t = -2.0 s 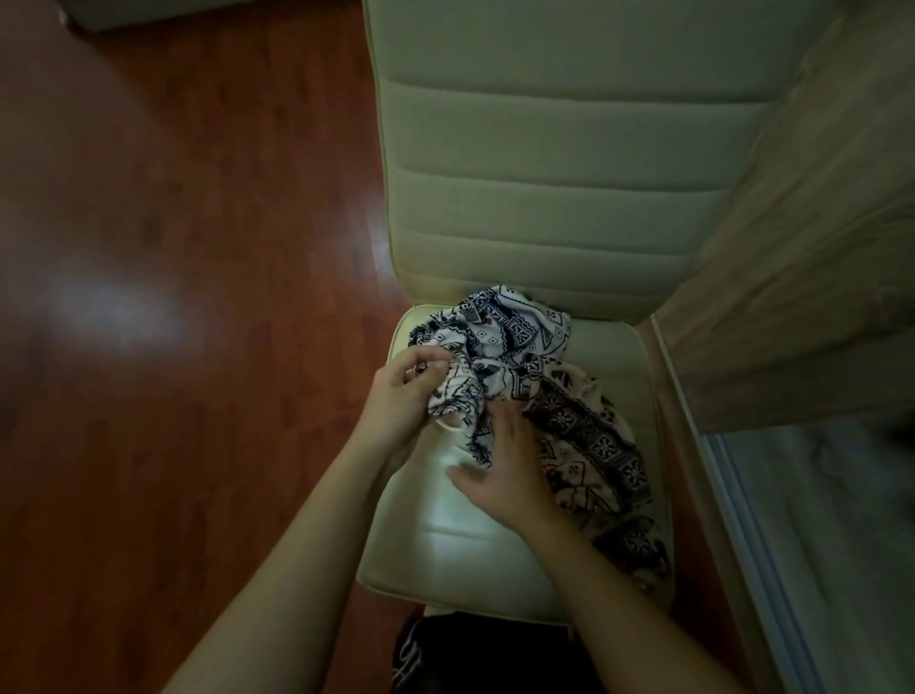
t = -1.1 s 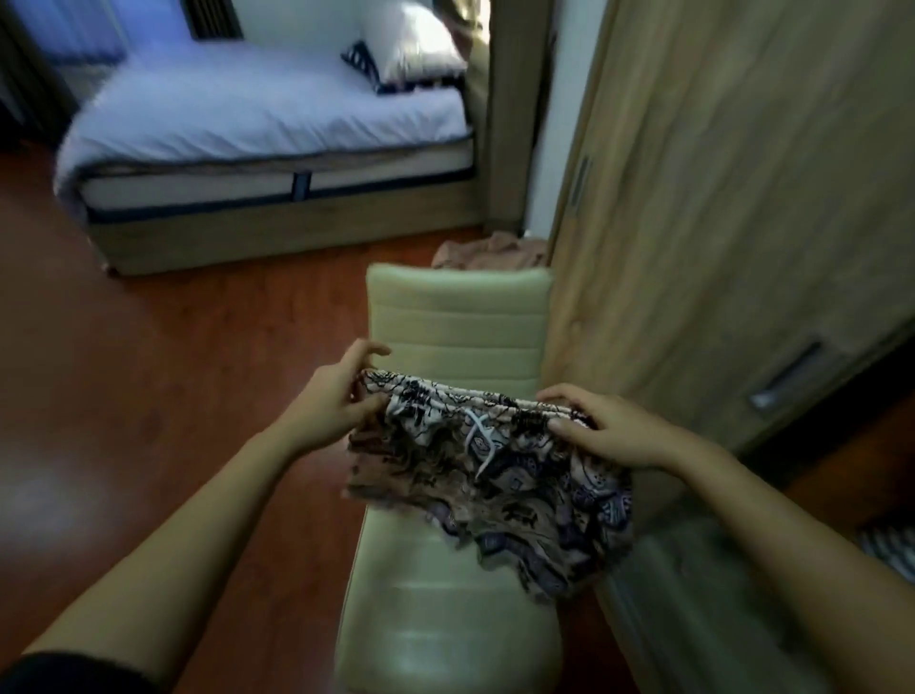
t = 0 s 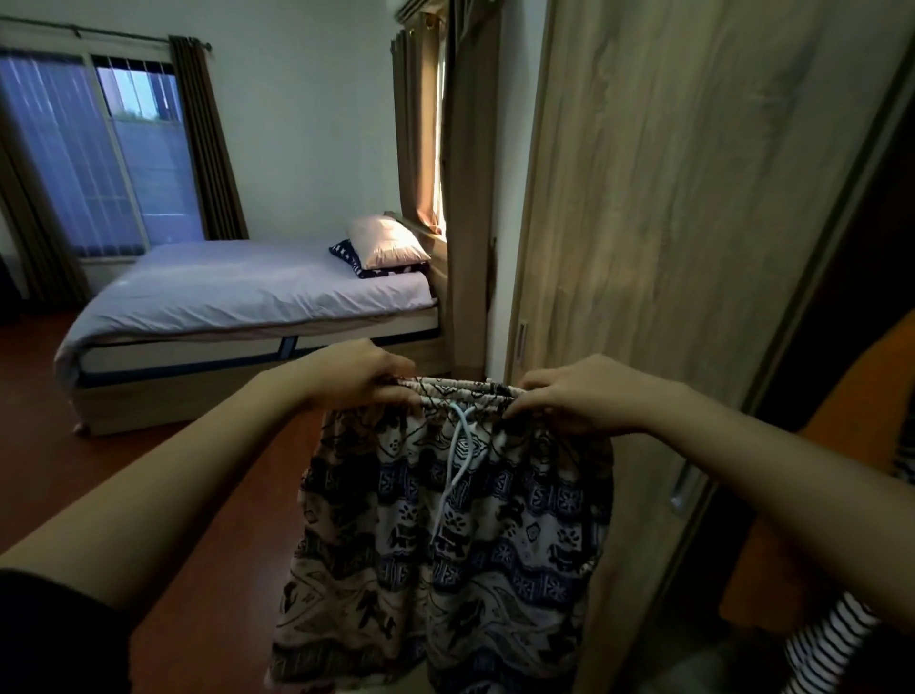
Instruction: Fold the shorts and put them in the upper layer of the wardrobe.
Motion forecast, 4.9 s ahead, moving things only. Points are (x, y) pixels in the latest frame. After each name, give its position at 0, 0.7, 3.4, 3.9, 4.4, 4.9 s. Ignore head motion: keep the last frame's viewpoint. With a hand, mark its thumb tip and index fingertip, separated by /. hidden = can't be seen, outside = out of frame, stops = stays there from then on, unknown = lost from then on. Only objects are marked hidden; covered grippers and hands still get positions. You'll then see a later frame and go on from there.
black-and-white elephant-print shorts: (446, 537) (456, 526) hidden outside outside outside
left hand: (425, 395)/(389, 388) (444, 413)/(454, 400) unknown
right hand: (539, 417)/(495, 408) (488, 422)/(479, 419) unknown

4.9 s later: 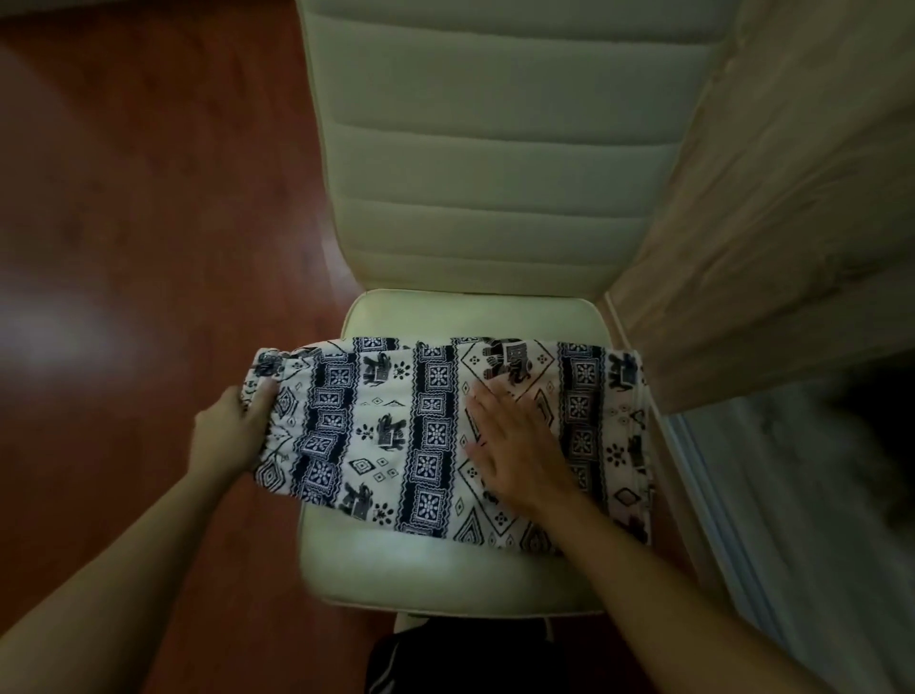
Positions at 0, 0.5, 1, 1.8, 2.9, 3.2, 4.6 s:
black-and-white elephant-print shorts: (446, 436) (486, 439) (509, 435) (511, 454) (506, 435) stops
left hand: (271, 376)/(257, 416) (399, 392)/(367, 340) (539, 520)/(501, 463) (442, 429)/(446, 367) (427, 486)/(471, 464) (426, 360)/(414, 375) (395, 410)/(383, 432)
right hand: (472, 431)/(476, 391) (575, 372)/(529, 384) (511, 414)/(528, 378) (516, 395)/(483, 382) (573, 466)/(587, 469) (606, 393)/(612, 403) (623, 431)/(625, 424)

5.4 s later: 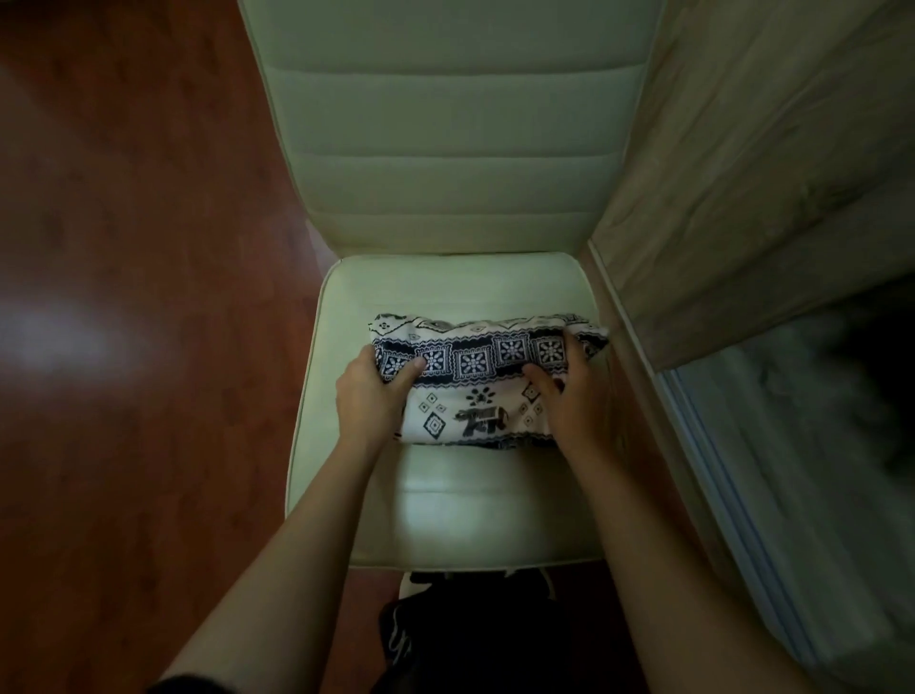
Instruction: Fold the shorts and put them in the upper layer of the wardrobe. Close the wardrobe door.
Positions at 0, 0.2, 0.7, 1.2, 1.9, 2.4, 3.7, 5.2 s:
black-and-white elephant-print shorts: (482, 379) (518, 305) hidden hidden hidden hidden hidden hidden
left hand: (421, 351)/(392, 356) (428, 251)/(391, 258) unknown
right hand: (528, 357)/(577, 321) (595, 270)/(667, 223) unknown

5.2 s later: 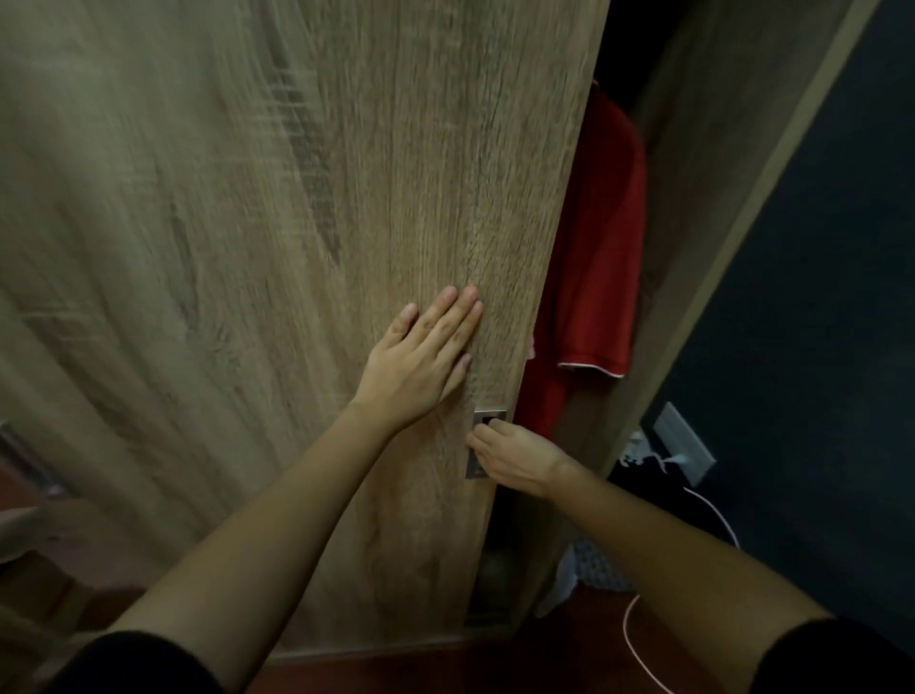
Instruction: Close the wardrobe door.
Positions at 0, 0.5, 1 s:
wooden sliding wardrobe door: (286, 322) (424, 320) (469, 322)
left hand: (472, 350)/(480, 299) (572, 348)/(593, 301) (599, 347)/(620, 300)
right hand: (501, 460)/(494, 447) (572, 459)/(561, 446) (591, 468)/(587, 457)

